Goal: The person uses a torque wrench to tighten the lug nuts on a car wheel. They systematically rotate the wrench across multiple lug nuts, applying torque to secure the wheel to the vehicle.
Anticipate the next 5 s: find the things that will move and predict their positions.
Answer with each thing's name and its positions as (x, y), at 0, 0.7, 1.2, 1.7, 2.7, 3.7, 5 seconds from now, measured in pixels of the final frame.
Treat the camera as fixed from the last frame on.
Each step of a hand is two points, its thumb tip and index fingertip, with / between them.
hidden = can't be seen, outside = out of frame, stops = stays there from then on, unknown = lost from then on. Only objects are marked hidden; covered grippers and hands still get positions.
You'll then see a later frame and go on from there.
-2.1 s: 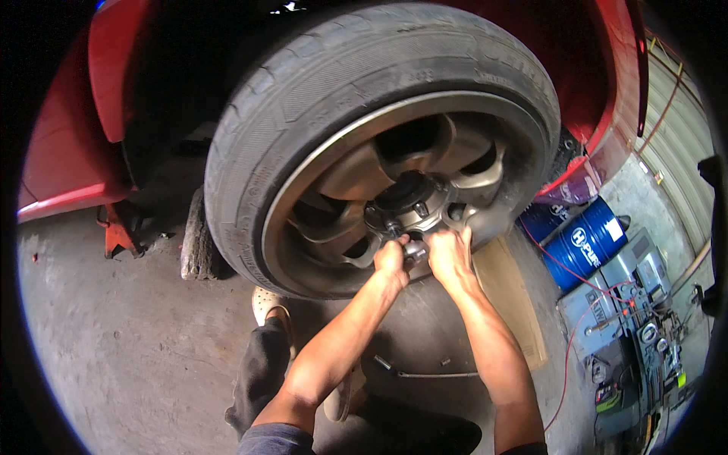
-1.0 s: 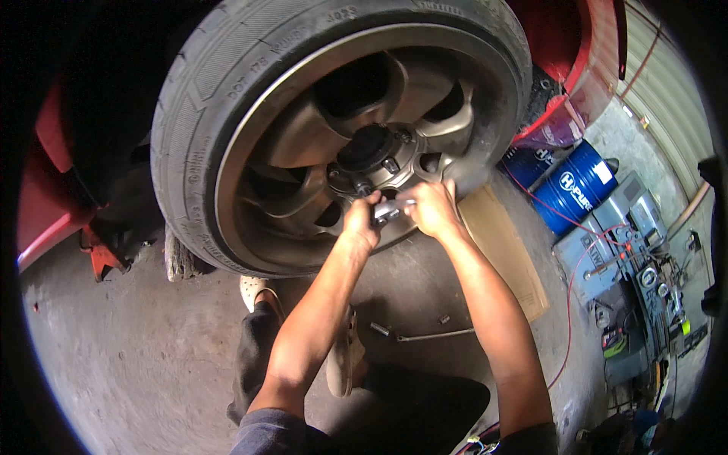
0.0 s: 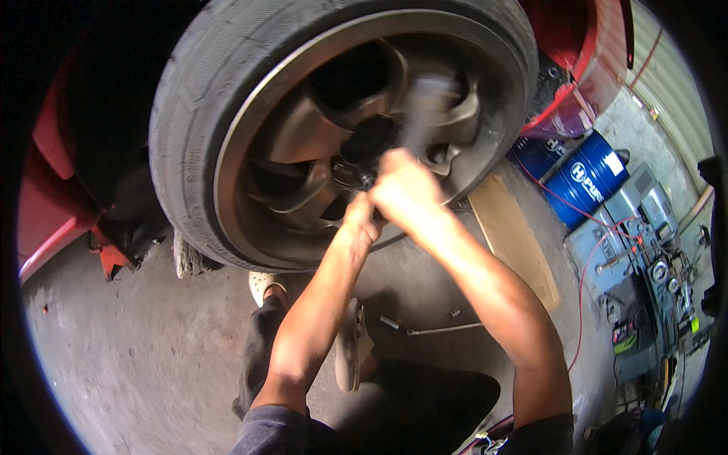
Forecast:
ratchet torque wrench with grey grip and green collar: (407, 157) (350, 174) (419, 215) (432, 179) (405, 213) (374, 165) (430, 161)
right hand: (390, 192)/(388, 186) (362, 173)/(353, 165) (408, 215)/(405, 207) (407, 191)/(403, 183) (404, 218)/(401, 212) (382, 207)/(383, 204) (410, 173)/(416, 174)

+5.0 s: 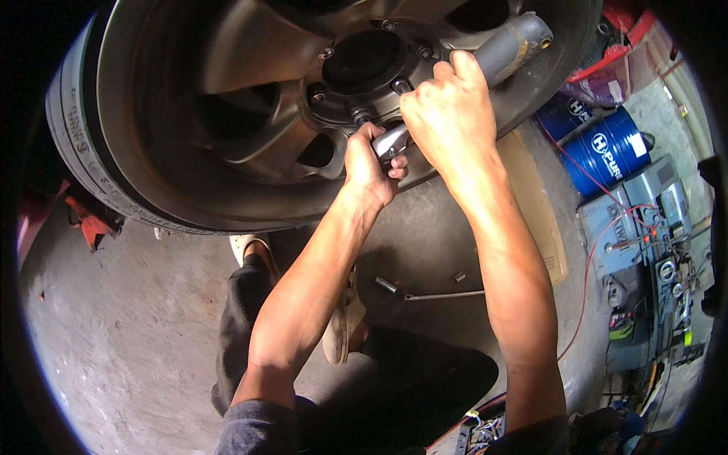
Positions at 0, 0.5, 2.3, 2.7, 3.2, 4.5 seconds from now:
ratchet torque wrench with grey grip and green collar: (449, 97) (459, 130) (416, 128) (402, 114) (380, 119) (366, 327)
left hand: (381, 131)/(387, 136) (386, 130)/(398, 134) (355, 122)/(362, 120) (355, 129)/(359, 108) (331, 117)/(338, 117) (332, 262)/(314, 223)
right hand: (421, 109)/(428, 112) (433, 143)/(449, 134) (358, 315)/(357, 306) (339, 332)/(341, 321) (336, 340)/(336, 331) (407, 270)/(395, 270)

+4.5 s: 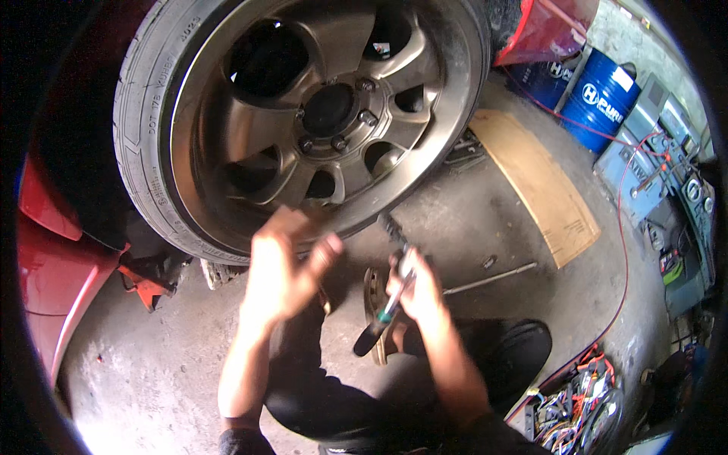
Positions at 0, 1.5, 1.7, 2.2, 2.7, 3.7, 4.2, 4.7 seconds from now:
ratchet torque wrench with grey grip and green collar: (389, 307) (416, 147) (395, 203) (410, 146) (406, 186) (394, 189) (377, 196) (377, 196)
left hand: (334, 245)/(319, 224) (312, 179)/(281, 180) (316, 177)/(288, 180) (318, 174)/(293, 179) (317, 174)/(291, 181) (312, 174)/(285, 177) (315, 174)/(286, 177) (310, 179)/(289, 169)
right hand: (408, 251)/(402, 256) (397, 155)/(405, 131) (404, 140)/(415, 135) (398, 149)/(401, 133) (394, 145)/(407, 130) (392, 163)/(404, 136) (388, 152)/(406, 132) (390, 142)/(405, 138)

